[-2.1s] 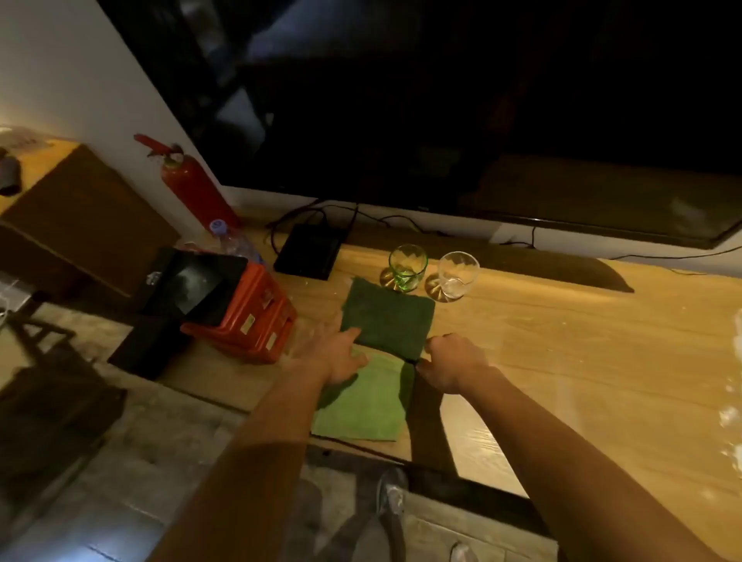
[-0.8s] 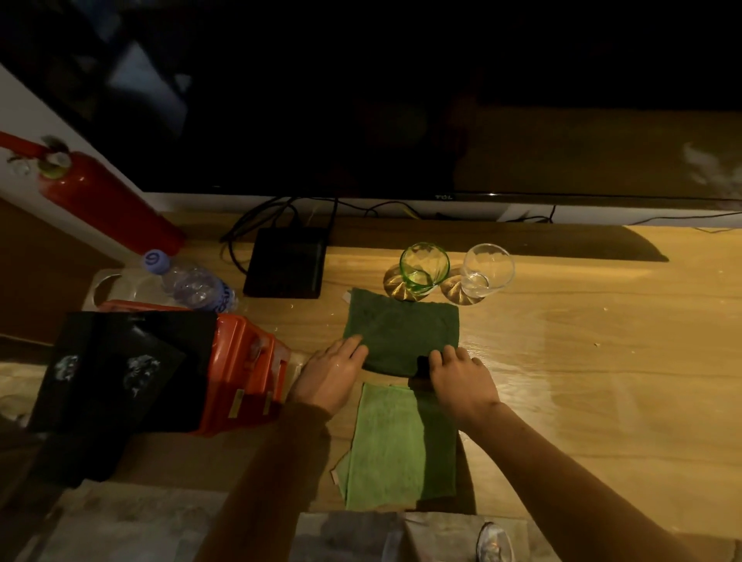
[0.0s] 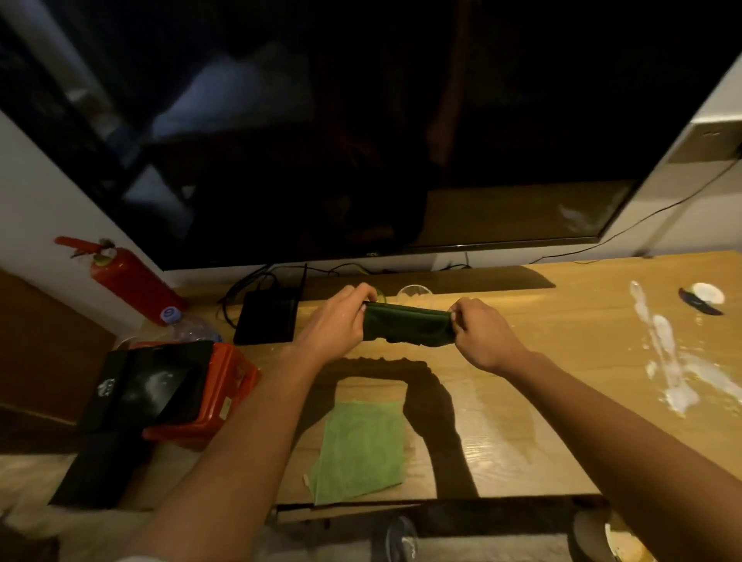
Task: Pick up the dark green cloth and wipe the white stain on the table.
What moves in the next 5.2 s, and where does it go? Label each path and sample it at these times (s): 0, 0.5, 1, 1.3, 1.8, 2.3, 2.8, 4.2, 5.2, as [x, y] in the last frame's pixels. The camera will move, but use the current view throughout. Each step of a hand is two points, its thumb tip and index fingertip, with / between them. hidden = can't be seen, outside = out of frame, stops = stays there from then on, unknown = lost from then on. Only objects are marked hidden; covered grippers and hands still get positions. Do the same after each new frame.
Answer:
dark green cloth: [408, 326] [605, 374] outside outside [680, 248] [639, 285] [639, 281] [714, 374] [696, 327]
left hand: [367, 307]/[376, 295] [577, 357]/[592, 355] [737, 398]/outside [715, 318]/[718, 312] [654, 237]/[660, 235] [628, 284]/[624, 277] [626, 269]/[628, 261] [706, 376]/[698, 368] [684, 313]/[693, 313]
right hand: [451, 320]/[448, 317] [688, 373]/[673, 370] outside outside [731, 249]/[740, 247] [678, 303]/[670, 282] [678, 275]/[675, 274] outside outside

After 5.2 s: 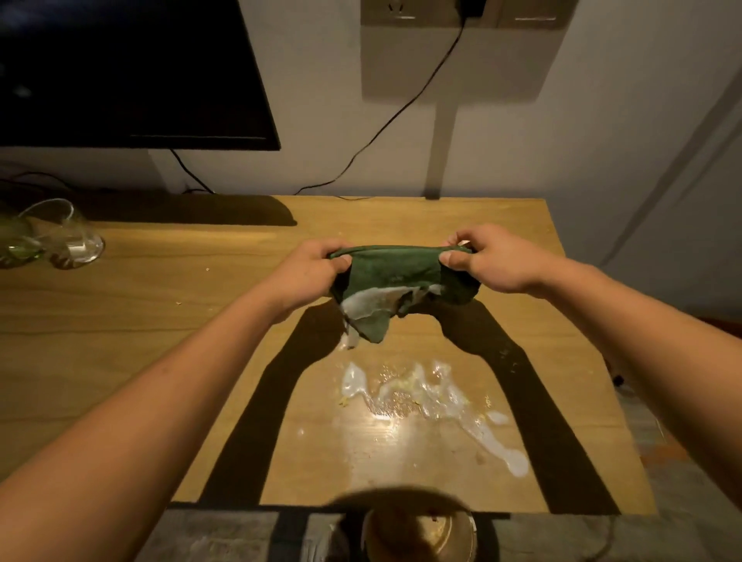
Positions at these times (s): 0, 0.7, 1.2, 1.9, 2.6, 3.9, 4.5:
dark green cloth: [400, 280] [380, 168] [299, 216] [189, 265] [324, 312] [343, 220] [355, 293]
left hand: [347, 255]/[366, 257] [337, 152]/[353, 140] [259, 223]/[272, 202] [149, 289]/[165, 268] [347, 376]/[344, 366] [311, 225]/[322, 222] [321, 308]/[327, 300]
right hand: [438, 253]/[443, 262] [414, 155]/[414, 156] [328, 210]/[329, 216] [213, 251]/[218, 256] [332, 284]/[334, 286] [364, 200]/[366, 210] [385, 289]/[391, 294]

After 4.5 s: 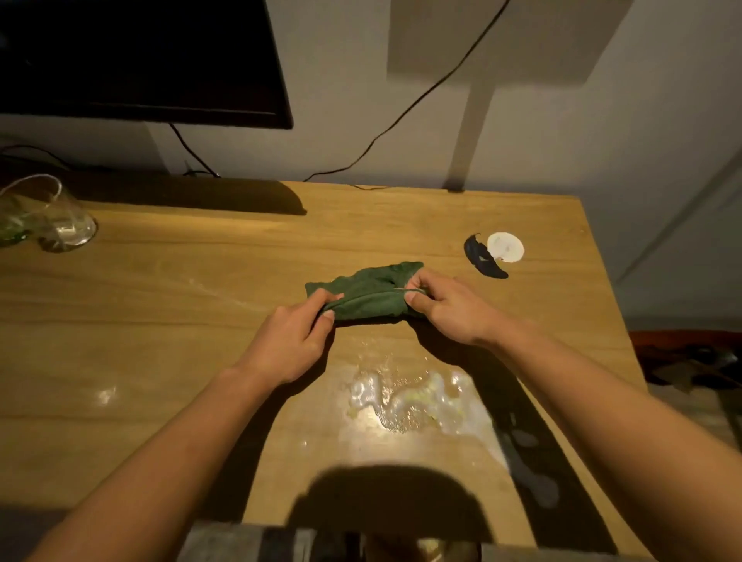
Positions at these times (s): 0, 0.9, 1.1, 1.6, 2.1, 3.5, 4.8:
dark green cloth: [371, 294] [375, 410] [392, 431] [404, 441] [501, 272] [480, 377] [488, 486]
left hand: [332, 310]/[340, 302] [345, 449]/[347, 444] [371, 478]/[374, 468] [372, 439]/[387, 449] [458, 236]/[462, 248] [433, 359]/[433, 364] [439, 487]/[434, 476]
right hand: [405, 292]/[411, 298] [412, 384]/[417, 389] [423, 405]/[429, 411] [437, 378]/[442, 383] [551, 239]/[548, 256] [535, 385]/[534, 392] [541, 528]/[528, 468]

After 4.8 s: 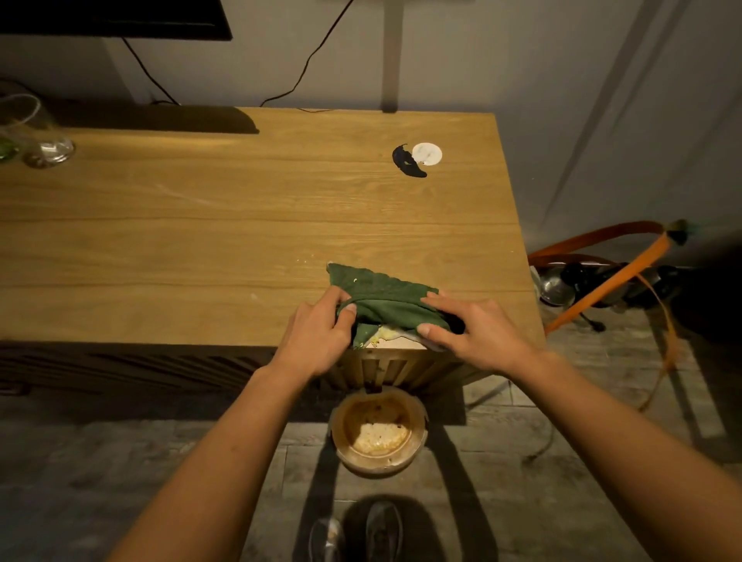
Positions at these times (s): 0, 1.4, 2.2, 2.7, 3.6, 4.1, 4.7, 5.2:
dark green cloth: [388, 304] [388, 387] [343, 280] [338, 266] [452, 233] [442, 311] [433, 337] [468, 261]
left hand: [350, 302]/[349, 300] [348, 378]/[348, 384] [282, 250]/[290, 259] [295, 269]/[304, 260] [411, 241]/[426, 225] [392, 340]/[420, 306] [374, 334]/[402, 308] [420, 278]/[440, 259]
right hand: [424, 326]/[422, 297] [417, 388]/[408, 379] [375, 257]/[395, 273] [376, 268]/[373, 259] [496, 249]/[487, 225] [494, 353]/[470, 312] [476, 342]/[452, 334] [510, 283]/[495, 263]

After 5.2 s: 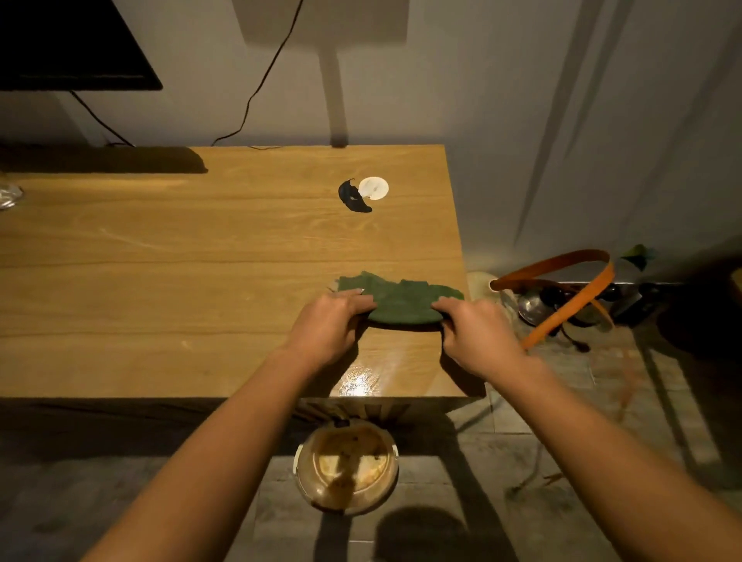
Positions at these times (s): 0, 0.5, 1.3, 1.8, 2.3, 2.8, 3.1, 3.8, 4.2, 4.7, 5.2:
dark green cloth: [403, 301] [318, 418] [212, 241] [223, 286] [258, 399] [230, 430] [125, 306] [86, 203] [120, 290] [199, 479] [29, 453]
left hand: [354, 321]/[376, 300] [278, 457]/[300, 425] [155, 255]/[178, 235] [179, 315]/[198, 291] [202, 439]/[230, 408] [159, 440]/[189, 423] [44, 306]/[75, 289] [46, 229]/[58, 207] [73, 338]/[95, 307] [110, 505]/[150, 473] outside
right hand: [446, 324]/[432, 302] [359, 445]/[338, 422] [247, 243]/[232, 232] [263, 289]/[248, 273] [309, 424]/[282, 402] [266, 417]/[257, 416] [157, 291]/[146, 291] [123, 198]/[115, 190] [157, 276]/[147, 274] [242, 463]/[233, 450] [62, 425]/[63, 421]

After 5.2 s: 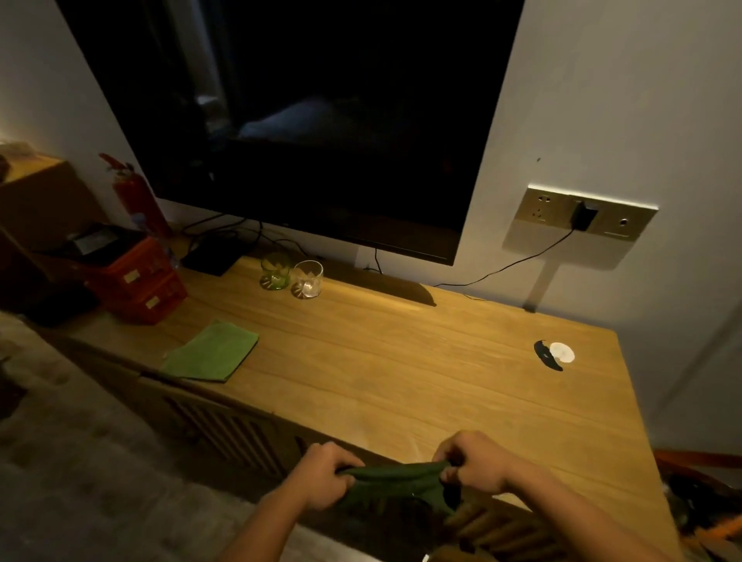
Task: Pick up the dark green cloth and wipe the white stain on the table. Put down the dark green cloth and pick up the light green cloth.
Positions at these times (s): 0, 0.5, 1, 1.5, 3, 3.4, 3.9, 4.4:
dark green cloth: [398, 483] [255, 343] [235, 292] [246, 305] stops
light green cloth: [212, 352] [212, 352] [212, 352] [212, 352] [327, 384] [387, 398] [390, 405] [394, 411]
left hand: [351, 481]/[366, 470] [209, 336]/[208, 323] [198, 278]/[197, 270] [222, 289]/[220, 283] [310, 372]/[313, 365] [356, 426]/[367, 416] [377, 406]/[372, 390] [382, 398]/[380, 396]
right hand: [442, 475]/[435, 472] [290, 325]/[293, 328] [265, 278]/[265, 283] [268, 298]/[268, 302] [342, 375]/[337, 369] [418, 440]/[407, 426] [389, 427]/[399, 420] [384, 443]/[396, 436]

